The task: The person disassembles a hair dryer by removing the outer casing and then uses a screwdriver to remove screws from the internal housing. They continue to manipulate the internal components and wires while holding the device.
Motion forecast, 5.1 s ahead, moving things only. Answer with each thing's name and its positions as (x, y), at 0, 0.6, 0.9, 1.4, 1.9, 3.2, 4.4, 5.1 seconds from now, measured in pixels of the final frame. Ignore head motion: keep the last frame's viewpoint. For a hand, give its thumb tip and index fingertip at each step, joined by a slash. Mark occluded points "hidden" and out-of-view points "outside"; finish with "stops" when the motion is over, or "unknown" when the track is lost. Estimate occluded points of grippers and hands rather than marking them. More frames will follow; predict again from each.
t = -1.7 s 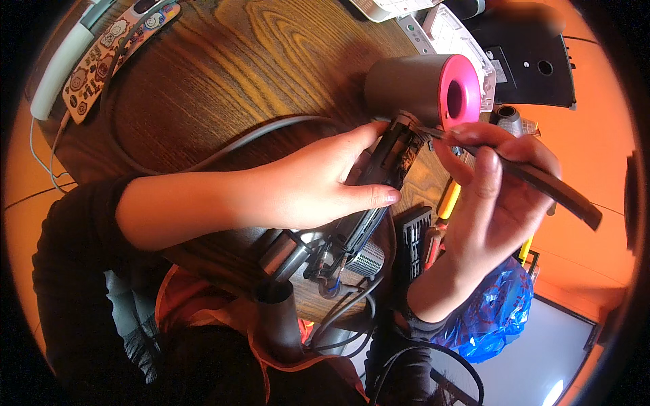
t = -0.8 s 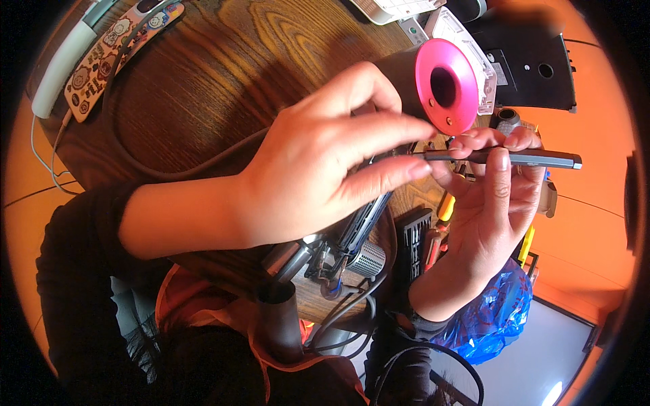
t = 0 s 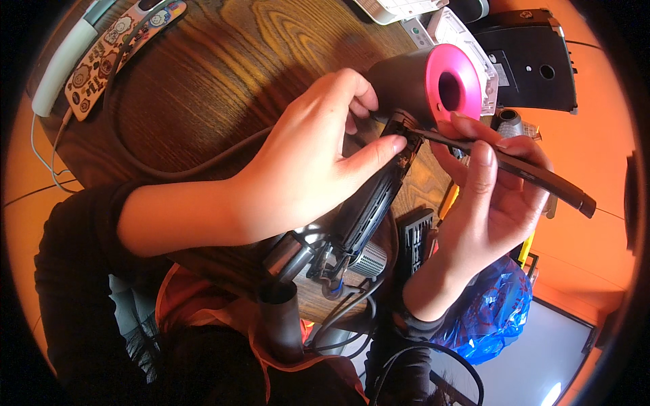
grey and pink hair dryer: (401, 128) (399, 135) (401, 136) (402, 139) (401, 138) (401, 138) (402, 140) (393, 144)
dark grey precision screwdriver: (513, 164) (503, 158) (505, 156) (504, 147) (500, 161) (501, 153) (502, 155) (517, 202)
left hand: (394, 147)/(381, 105) (391, 214)/(399, 168) (390, 218)/(402, 168) (388, 220)/(398, 172) (390, 219)/(402, 171) (392, 219)/(403, 173) (386, 224)/(399, 175) (373, 220)/(382, 174)
right hand: (488, 144)/(507, 131) (453, 135)/(503, 116) (472, 134)/(576, 163) (509, 143)/(582, 143) (482, 144)/(582, 159) (490, 136)/(587, 156) (486, 138)/(588, 164) (519, 187)/(582, 221)

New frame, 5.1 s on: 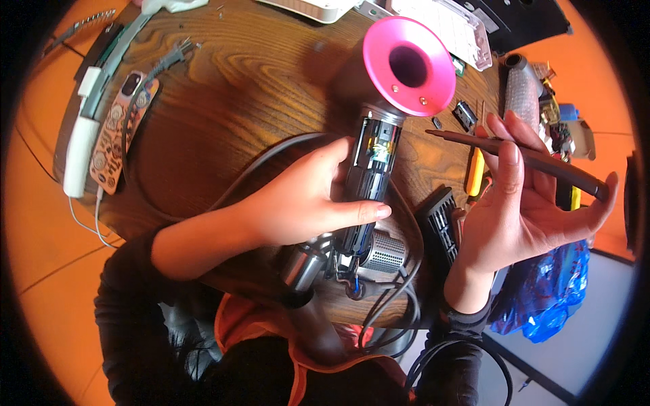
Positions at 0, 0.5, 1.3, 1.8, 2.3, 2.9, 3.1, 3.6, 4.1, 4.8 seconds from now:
dark grey precision screwdriver: (523, 155) (501, 148) (494, 163) (486, 157) (496, 155) (521, 140) (518, 157) (500, 152) (489, 154) (508, 154)
left hand: (379, 214)/(381, 166) (377, 219)/(374, 164) (375, 217)/(376, 161) (370, 213)/(375, 161) (370, 209)/(374, 161) (363, 161)/(373, 153) (370, 171)/(376, 157) (376, 174)/(378, 157) (374, 173)/(378, 156) (369, 171)/(369, 157)
right hand: (519, 137)/(609, 155) (484, 133)/(581, 138) (444, 141)/(582, 159) (426, 153)/(523, 127) (438, 143)/(557, 155) (512, 134)/(583, 137) (497, 136)/(591, 158) (450, 134)/(575, 148) (427, 145)/(551, 145) (445, 134)/(471, 117)

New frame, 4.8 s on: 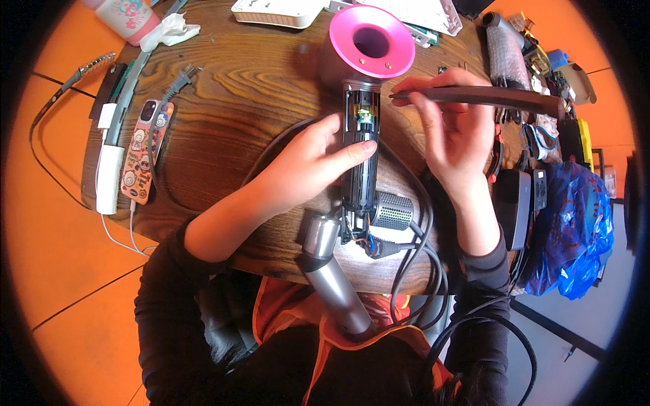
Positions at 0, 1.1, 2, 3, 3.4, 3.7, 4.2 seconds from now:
grey and pink hair dryer: (363, 105) (376, 97) stops
dark grey precision screwdriver: (479, 95) (562, 184) (568, 198) (560, 195) (560, 199) (559, 200) (541, 204)
left hand: (365, 144)/(365, 134) (319, 116)/(338, 102) (480, 138)/(484, 134) (519, 154)/(517, 161) (524, 156)/(521, 165) (522, 157)/(517, 152) (531, 140)/(529, 140)
right hand: (419, 94)/(434, 72) (562, 169)/(561, 164) (571, 186)/(567, 180) (557, 188)/(559, 179) (553, 186)/(558, 180) (545, 183)/(553, 179) (522, 182)/(540, 186)

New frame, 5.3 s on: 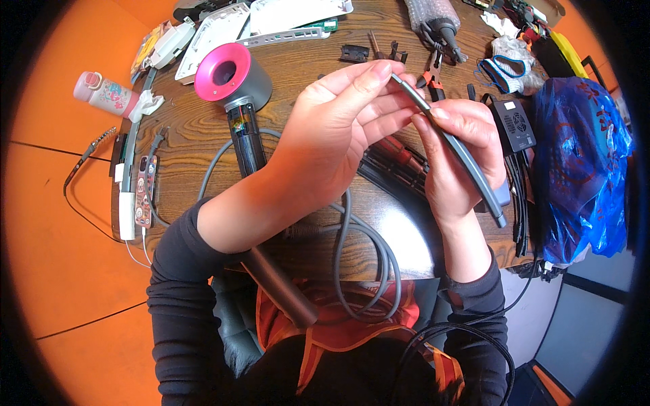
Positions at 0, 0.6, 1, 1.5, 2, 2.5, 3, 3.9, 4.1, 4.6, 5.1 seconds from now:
grey and pink hair dryer: (240, 110) (240, 110) (240, 110) (261, 125) (274, 131) (288, 148) (284, 151) stops
dark grey precision screwdriver: (455, 143) (415, 75) (413, 65) (425, 114) (388, 163) (300, 199) (291, 199) (280, 191) (286, 189) (315, 177) (341, 158)
left hand: (374, 64)/(396, 67) (325, 39)/(339, 41) (246, 161)/(260, 120) (251, 151)/(269, 158) (262, 150)/(281, 139) (269, 141)/(282, 143) (268, 140)/(281, 146) (260, 141)/(279, 145) (269, 142)/(281, 146) (258, 145)/(275, 147) (258, 143)/(277, 144)
right hand: (407, 123)/(432, 113) (443, 99)/(453, 85) (484, 92)/(467, 81) (470, 93)/(440, 97) (462, 100)/(437, 96) (304, 262)/(315, 181) (296, 256)/(304, 183) (286, 235)/(285, 162) (287, 214)/(293, 137) (323, 177)/(331, 93) (357, 139)/(371, 55)

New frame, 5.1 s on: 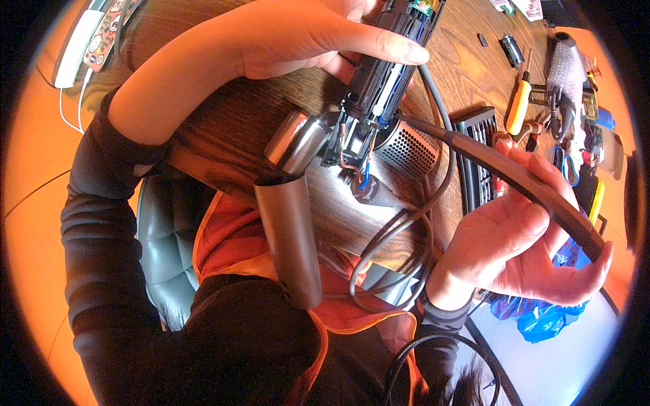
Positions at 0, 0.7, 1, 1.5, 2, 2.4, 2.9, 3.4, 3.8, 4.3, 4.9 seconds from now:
dark grey precision screwdriver: (508, 173) (507, 180) (513, 178) (506, 179) (510, 171) (511, 170) (493, 200) (504, 185) (508, 170) (508, 180) (507, 180)
left hand: (444, 54)/(418, 60) (434, 51)/(418, 60) (441, 58)/(424, 64) (443, 63)/(421, 62) (442, 63)/(420, 64) (435, 69)/(413, 64) (440, 64)/(423, 64) (436, 68)/(424, 72) (429, 66)/(414, 67) (428, 70)/(416, 73) (426, 68)/(410, 70)
right hand: (582, 237)/(614, 190) (509, 189)/(617, 252) (499, 166)/(596, 188) (466, 157)/(521, 129) (434, 155)/(458, 117) (432, 143)/(489, 98) (419, 174)/(446, 133) (422, 177)/(439, 112) (445, 154)/(479, 106) (504, 169)/(565, 153) (507, 171)/(603, 198)

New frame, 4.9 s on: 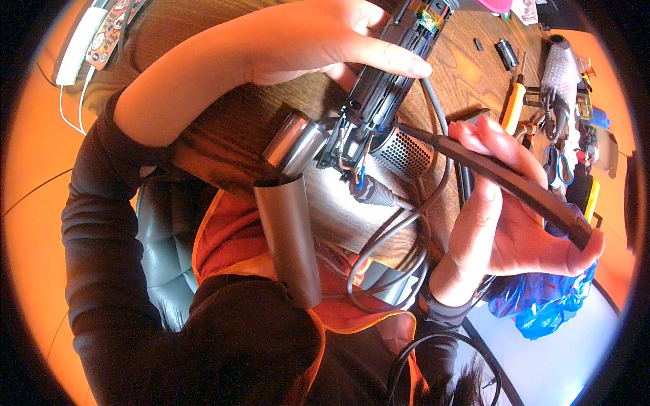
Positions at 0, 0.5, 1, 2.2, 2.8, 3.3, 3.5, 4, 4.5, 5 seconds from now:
dark grey precision screwdriver: (503, 177) (504, 170) (504, 166) (500, 182) (500, 180) (497, 179) (500, 173) (515, 158) (501, 171) (498, 176)
left hand: (426, 72)/(410, 74) (423, 75)/(408, 74) (423, 78)/(412, 79) (441, 68)/(422, 79) (424, 73)/(413, 76) (422, 72)/(412, 74) (431, 72)/(415, 78) (437, 66)/(415, 73) stops
right hand: (503, 168)/(595, 191) (494, 169)/(608, 219) (489, 178)/(605, 216) (482, 166)/(592, 204) (478, 170)/(540, 147) (427, 162)/(452, 116) (427, 158)/(443, 113) (496, 144)/(608, 211) (444, 154)/(496, 128) (433, 160)/(457, 121)

